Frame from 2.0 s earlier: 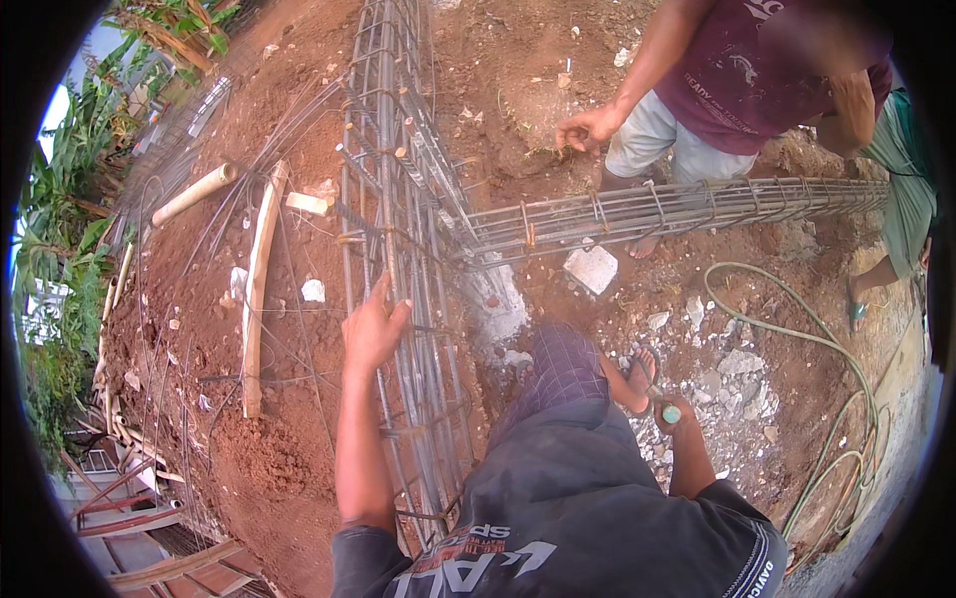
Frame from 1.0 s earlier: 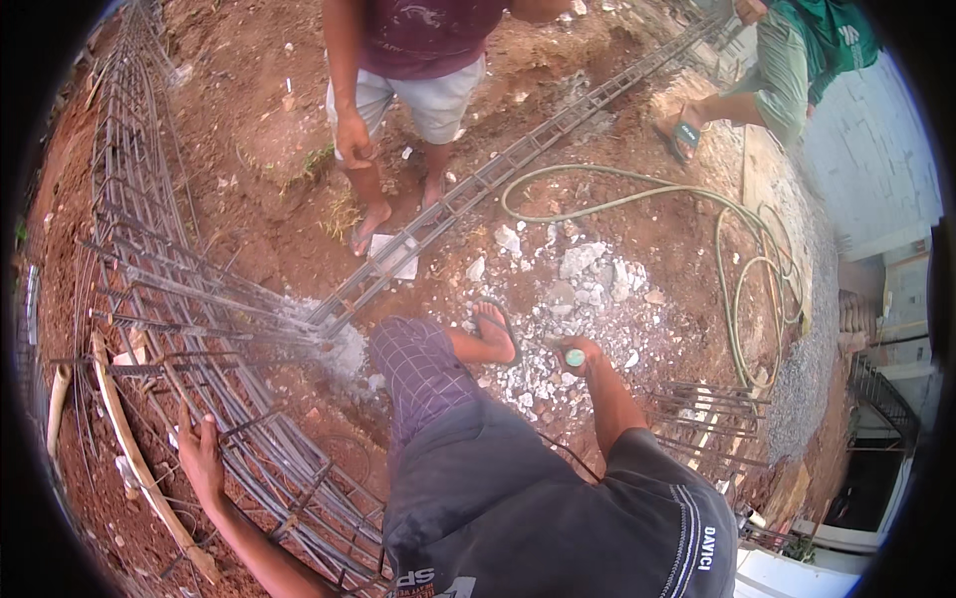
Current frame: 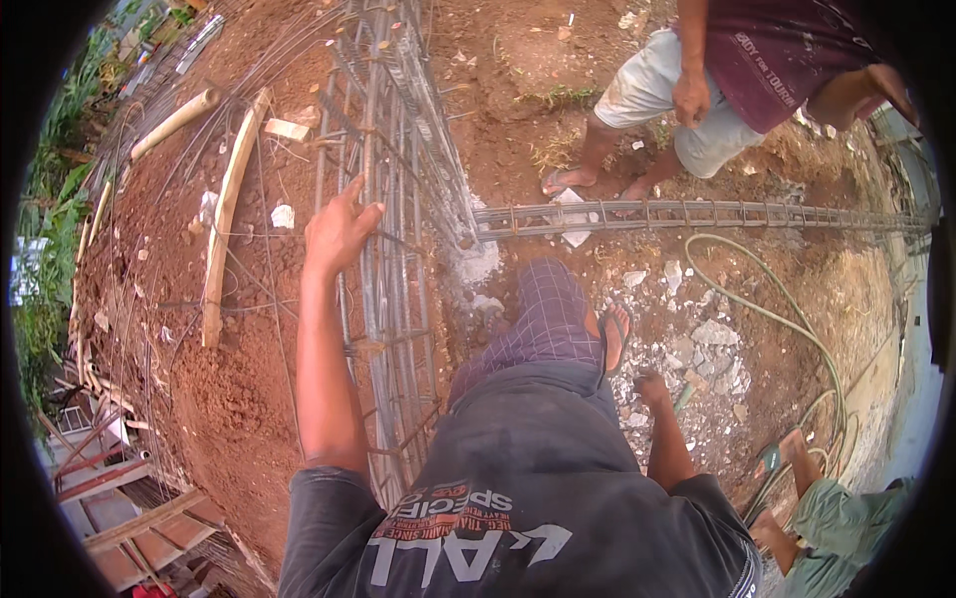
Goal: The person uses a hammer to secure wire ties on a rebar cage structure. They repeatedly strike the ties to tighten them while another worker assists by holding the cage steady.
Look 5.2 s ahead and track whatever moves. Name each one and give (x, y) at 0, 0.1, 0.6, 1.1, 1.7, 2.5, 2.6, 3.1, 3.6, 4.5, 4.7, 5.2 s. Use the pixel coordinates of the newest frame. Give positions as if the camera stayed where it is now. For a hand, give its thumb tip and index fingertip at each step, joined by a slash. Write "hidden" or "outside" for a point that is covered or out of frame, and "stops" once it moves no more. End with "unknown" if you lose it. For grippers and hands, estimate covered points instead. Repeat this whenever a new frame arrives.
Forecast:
left hand: (377, 207)/(355, 177) (382, 207)/(360, 178) (396, 206)/(379, 172) (394, 207)/(379, 177) (409, 196)/(397, 180) (419, 172)/(410, 169) (422, 168)/(409, 163) (401, 176)/(382, 154) outside outside outside (184, 535)/(228, 509)
right hand: (633, 380)/(635, 367) (631, 370)/(630, 357) (555, 283)/(549, 267) (474, 336)/(462, 321) (571, 256)/(568, 256) (495, 226)/(495, 226) (492, 225)/(492, 225) (485, 228)/(486, 227) (461, 241)/(462, 240) (578, 257)/(575, 264) (613, 285)/(609, 286) (597, 294)/(590, 291)

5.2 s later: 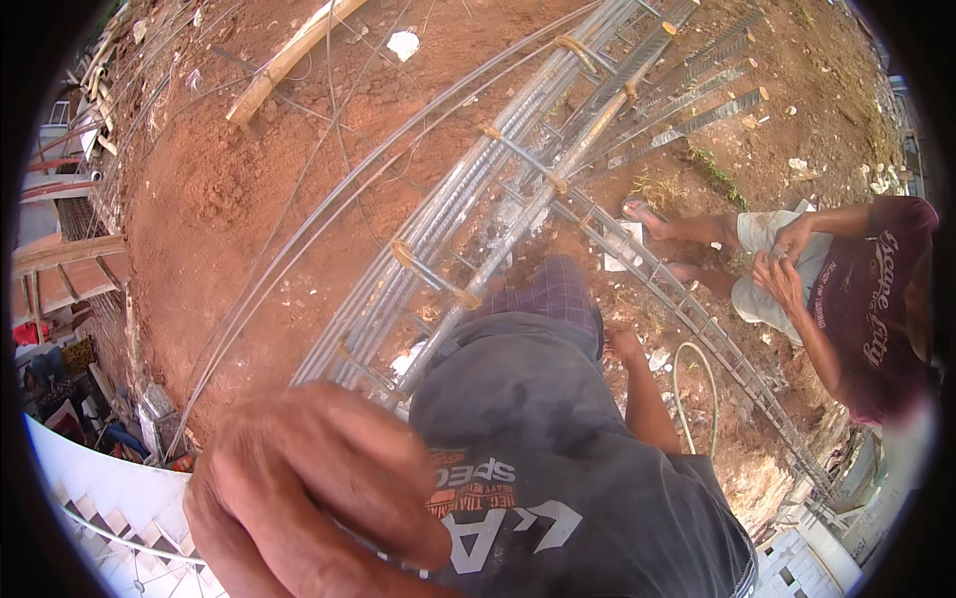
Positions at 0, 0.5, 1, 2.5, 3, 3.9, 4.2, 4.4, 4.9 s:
left hand: outside (441, 234)/(408, 173) (431, 235)/(435, 190) (437, 233)/(441, 195) (436, 233)/(440, 195) (436, 234)/(441, 194) (436, 232)/(437, 194) stops
right hand: (605, 332)/(601, 325) (601, 334)/(597, 328) (605, 325)/(603, 317) (593, 333)/(591, 326) (594, 333)/(592, 322) (584, 323)/(590, 316) stops

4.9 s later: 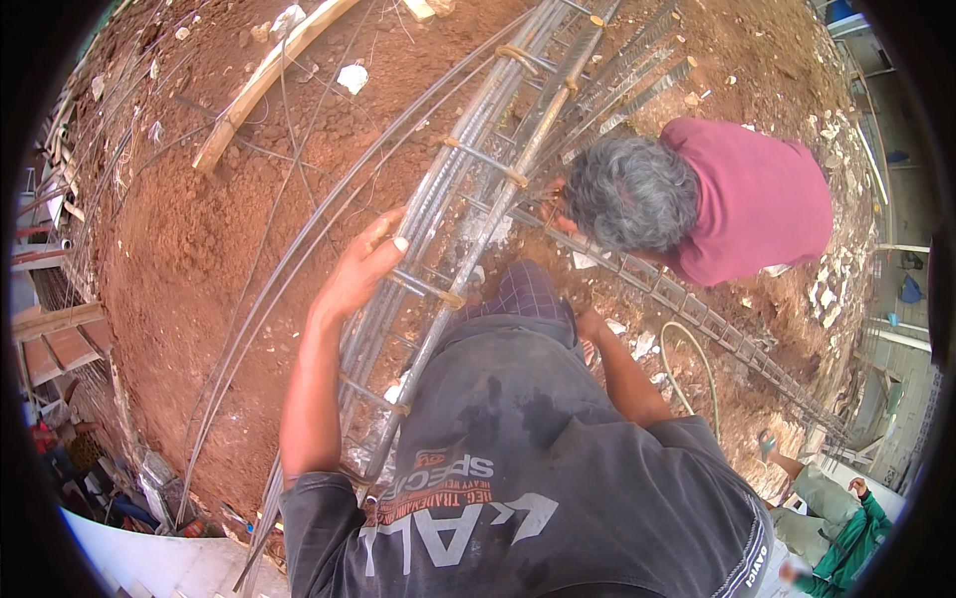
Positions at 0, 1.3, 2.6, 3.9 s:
right hand: (570, 324)/(564, 314) (569, 323)/(565, 314) (554, 320)/(552, 309) (552, 328)/(549, 328)

